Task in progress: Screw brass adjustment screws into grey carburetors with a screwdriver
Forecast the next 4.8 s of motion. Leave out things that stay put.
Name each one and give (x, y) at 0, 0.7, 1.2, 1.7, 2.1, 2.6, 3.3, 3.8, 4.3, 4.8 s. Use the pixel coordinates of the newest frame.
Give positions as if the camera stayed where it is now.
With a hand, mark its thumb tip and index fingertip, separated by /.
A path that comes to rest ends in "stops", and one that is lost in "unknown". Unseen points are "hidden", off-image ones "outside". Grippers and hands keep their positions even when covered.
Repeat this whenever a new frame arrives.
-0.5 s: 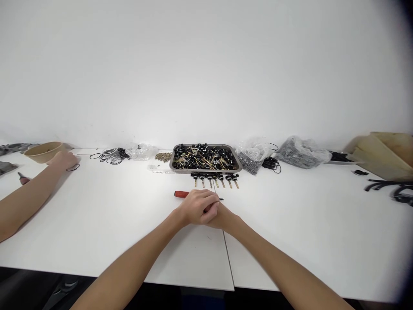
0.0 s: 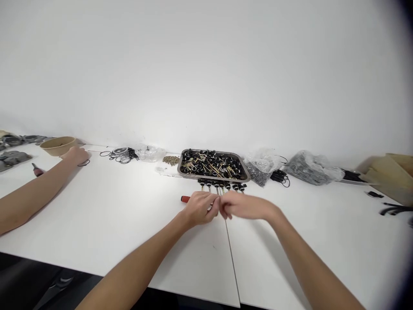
left hand: (217, 200)/(214, 208) (217, 203)/(205, 213) (220, 206)/(209, 215) (222, 206)/(211, 216) stops
right hand: (230, 212)/(227, 222) (192, 170)/(188, 170) (193, 166)/(189, 166) (210, 149)/(211, 149) (206, 154)/(208, 155) (207, 154)/(208, 155) (205, 159)/(207, 159) (206, 166)/(206, 161) (207, 166)/(204, 159) (210, 156)/(208, 152)

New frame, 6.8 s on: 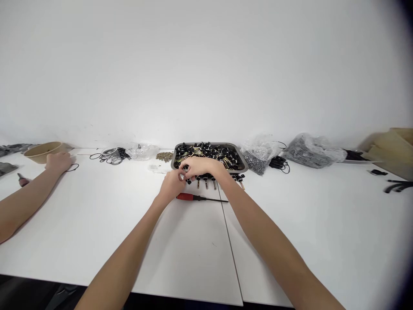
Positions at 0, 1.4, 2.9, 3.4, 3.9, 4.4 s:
right hand: (188, 180)/(182, 176) (234, 153)/(229, 147) (197, 159)/(188, 155) (196, 158)/(190, 157) (196, 158)/(193, 159) (200, 158)/(195, 159)

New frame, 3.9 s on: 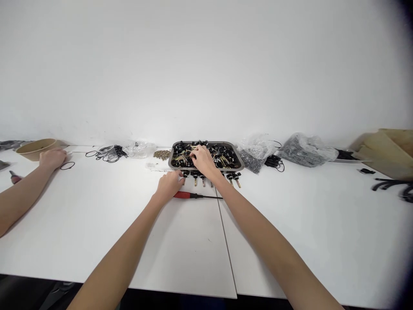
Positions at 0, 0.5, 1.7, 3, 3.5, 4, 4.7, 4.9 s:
left hand: (183, 178)/(182, 178) (182, 178)/(182, 178) (174, 166)/(174, 169) (178, 161)/(174, 160) (179, 163)/(176, 161) (177, 162)/(175, 158) (176, 159)/(174, 156) (175, 158)/(173, 155)
right hand: (194, 156)/(190, 158) (197, 156)/(192, 157) (193, 155)/(190, 156) (183, 162)/(180, 163) (183, 162)/(179, 163) (184, 157)/(182, 159) (184, 160)/(184, 165) (189, 160)/(188, 163)

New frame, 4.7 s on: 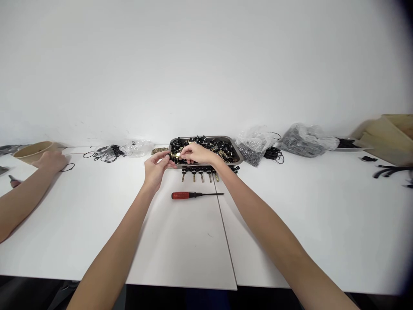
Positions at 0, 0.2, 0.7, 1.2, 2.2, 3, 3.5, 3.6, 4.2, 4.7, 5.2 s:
brass key-shaped part with black head: hidden hidden hidden hidden hidden (220, 153) (210, 144) (203, 143) (180, 156) (177, 175) (177, 174)
left hand: (172, 156)/(170, 152) (171, 155)/(169, 152) (174, 159)/(170, 154) (179, 159)/(175, 154) (179, 161)/(177, 157) (179, 161)/(177, 157) (174, 160)/(174, 156) (174, 159)/(173, 155) (187, 166)/(183, 159) (180, 173)/(178, 172) (178, 175)/(174, 176)
right hand: (181, 157)/(181, 161) (186, 156)/(185, 160) (208, 148)/(208, 151) (231, 154)/(231, 155) (217, 159)/(216, 156) (225, 158)/(219, 156) (213, 151)/(209, 147) (206, 151)/(202, 147) (181, 161)/(176, 149) (191, 156)/(188, 152) (196, 155)/(192, 152)

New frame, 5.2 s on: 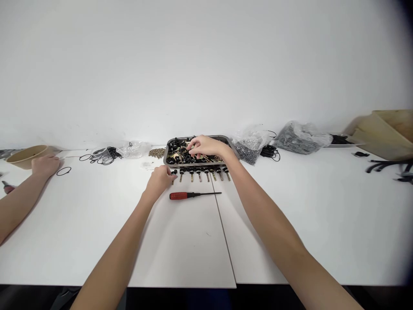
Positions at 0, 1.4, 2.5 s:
left hand: (175, 176)/(171, 177) (183, 177)/(179, 182) (176, 176)/(171, 180)

